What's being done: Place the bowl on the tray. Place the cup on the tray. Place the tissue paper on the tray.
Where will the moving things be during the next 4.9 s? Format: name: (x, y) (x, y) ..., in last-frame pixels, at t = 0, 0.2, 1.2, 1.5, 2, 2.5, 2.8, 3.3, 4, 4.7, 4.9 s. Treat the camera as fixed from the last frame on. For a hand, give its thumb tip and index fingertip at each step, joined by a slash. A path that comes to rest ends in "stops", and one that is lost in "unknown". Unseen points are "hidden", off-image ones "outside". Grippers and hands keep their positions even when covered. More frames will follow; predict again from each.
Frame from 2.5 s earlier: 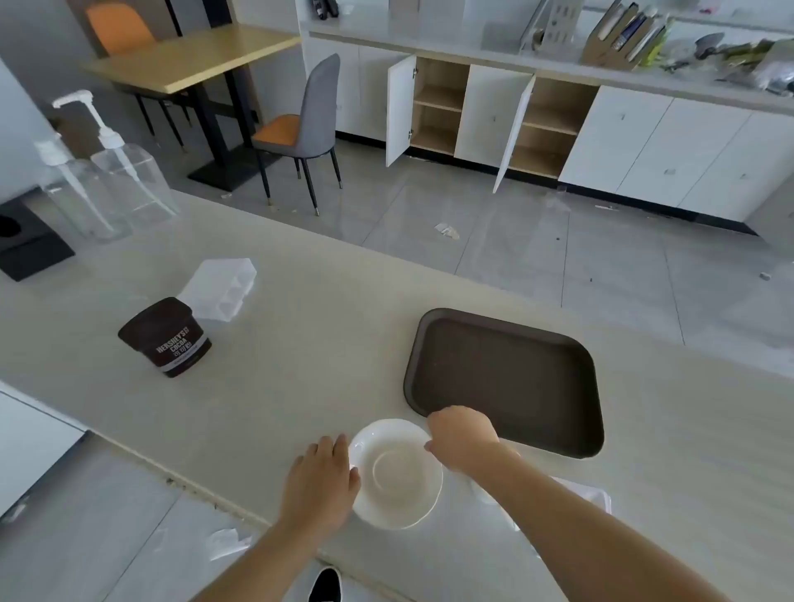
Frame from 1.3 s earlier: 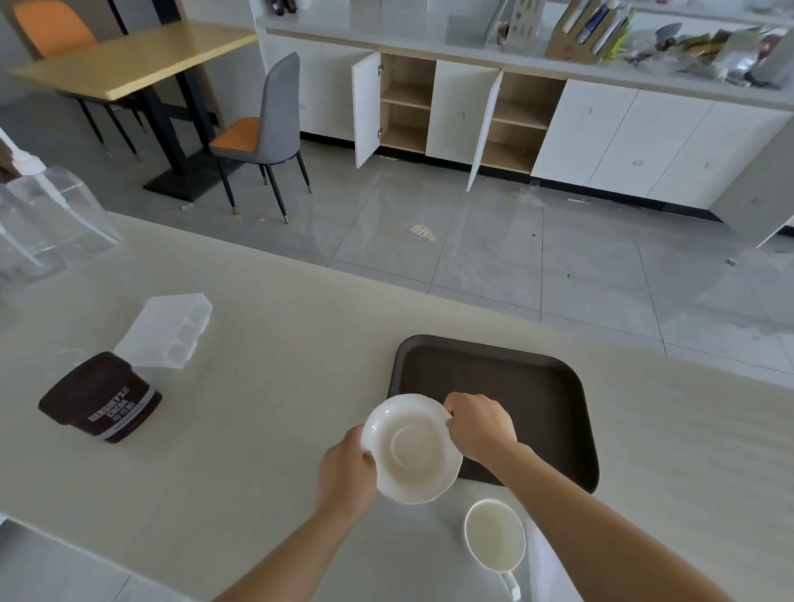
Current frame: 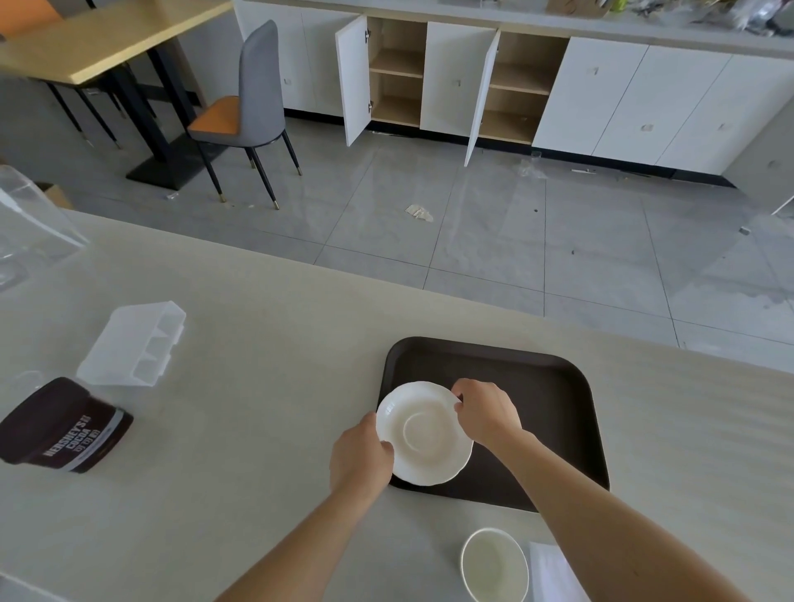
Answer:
white cup with handle: (494, 567) (494, 567) (494, 567) (490, 555) (504, 512) (500, 446) stops
folded white tissue paper: (557, 576) (557, 576) (557, 576) (557, 576) (557, 576) (557, 576) (557, 576) (557, 576) (557, 576) (557, 576) outside
left hand: (374, 442)/(382, 429) (374, 441)/(383, 432) (358, 479)/(345, 444) stops
right hand: (466, 402)/(457, 399) (464, 402)/(456, 399) outside/(517, 560) outside/(520, 585) (541, 548)/(541, 550) (536, 456)/(532, 459) (539, 453)/(537, 453) (540, 451)/(535, 446) (609, 534)/(609, 515) (598, 584)/(603, 542) (599, 585)/(605, 570)

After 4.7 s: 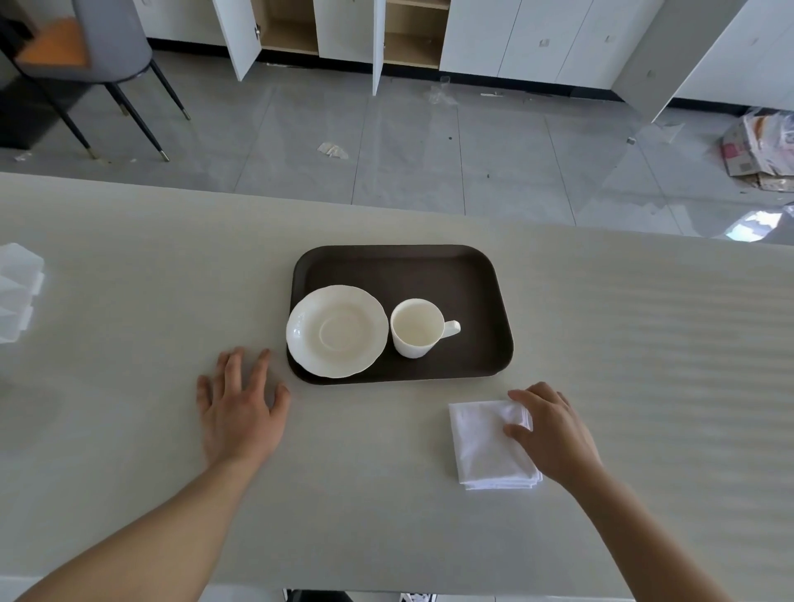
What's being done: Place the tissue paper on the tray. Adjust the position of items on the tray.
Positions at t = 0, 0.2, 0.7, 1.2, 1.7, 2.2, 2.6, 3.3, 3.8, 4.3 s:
folded white tissue paper: (494, 444) (495, 445) (520, 386) (506, 329) (495, 336) (494, 336) (475, 345) stops
right hand: (507, 423)/(510, 391) (508, 423)/(512, 410) (543, 385)/(553, 377) (529, 331)/(536, 327) (512, 341)/(525, 335) (520, 329)/(527, 312) (485, 308)/(485, 295) (373, 278)/(379, 278) (369, 291)/(368, 297) (369, 282)/(365, 288)

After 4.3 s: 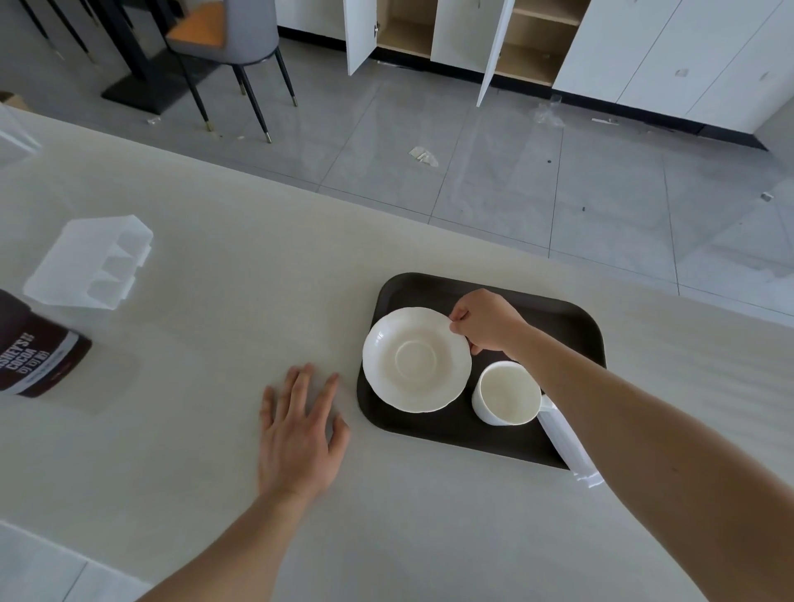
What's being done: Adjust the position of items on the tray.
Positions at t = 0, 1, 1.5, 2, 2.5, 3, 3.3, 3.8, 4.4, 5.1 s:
white shallow bowl: (417, 360) (423, 320) (421, 314) stops
white cup with handle: (507, 393) (507, 393) (507, 393) (507, 393) (507, 393) (507, 393) (506, 393) (509, 369) (511, 337) (510, 320)
right hand: (457, 324)/(450, 329) (472, 316)/(470, 317) (470, 322)/(470, 320) (471, 323)/(468, 316) (470, 323)/(469, 316) (543, 345)/(532, 347) (563, 414)/(537, 405) (544, 386)/(537, 386) (522, 363)/(533, 384) (501, 347)/(511, 368)

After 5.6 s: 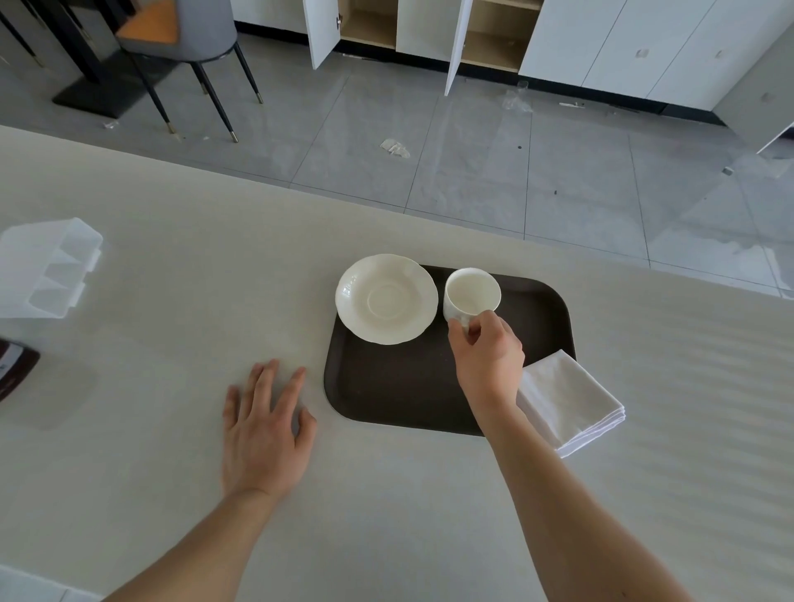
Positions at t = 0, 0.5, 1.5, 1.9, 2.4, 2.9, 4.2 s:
folded white tissue paper: (568, 401) (568, 401) (568, 401) (568, 401) (557, 402) (558, 398) (536, 360)
left hand: (298, 413)/(295, 374) (298, 414)/(295, 374) (297, 413)/(295, 374) (297, 414)/(295, 375) (297, 413)/(296, 374) (297, 414)/(296, 375) (374, 400)/(372, 382)
right hand: (456, 322)/(472, 339) (454, 322)/(470, 337) (449, 325)/(471, 343) (496, 352)/(504, 363) (574, 393)/(602, 375) (594, 393)/(590, 393) (565, 393)/(565, 364)

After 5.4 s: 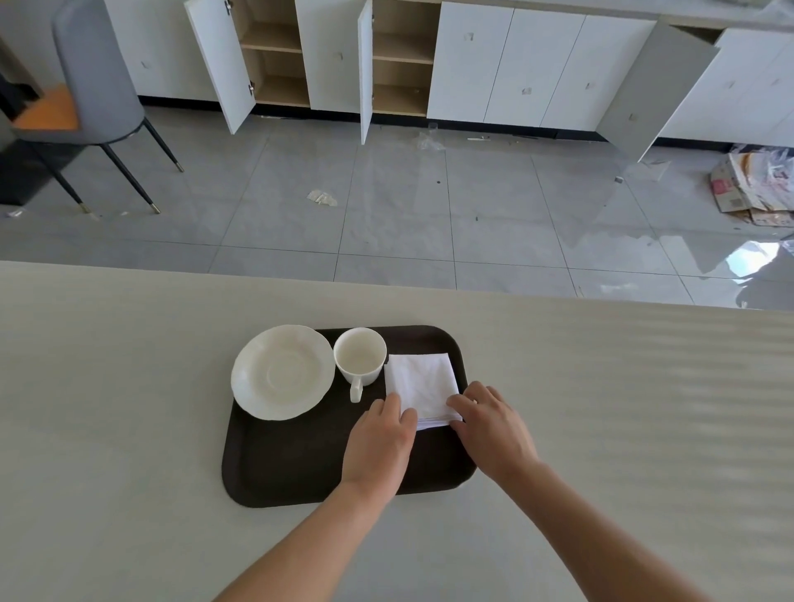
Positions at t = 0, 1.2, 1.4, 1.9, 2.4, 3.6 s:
folded white tissue paper: (423, 389) (421, 368) stops
left hand: (393, 448)/(401, 441) (391, 436)/(406, 423) (394, 435)/(405, 420) (398, 433)/(407, 416) (391, 435)/(396, 420) (368, 399)/(364, 403)
right hand: (462, 419)/(458, 414) (458, 397)/(452, 392) (455, 397)/(448, 391) (451, 396)/(447, 389) (448, 401)/(444, 388) (443, 396)/(442, 389)

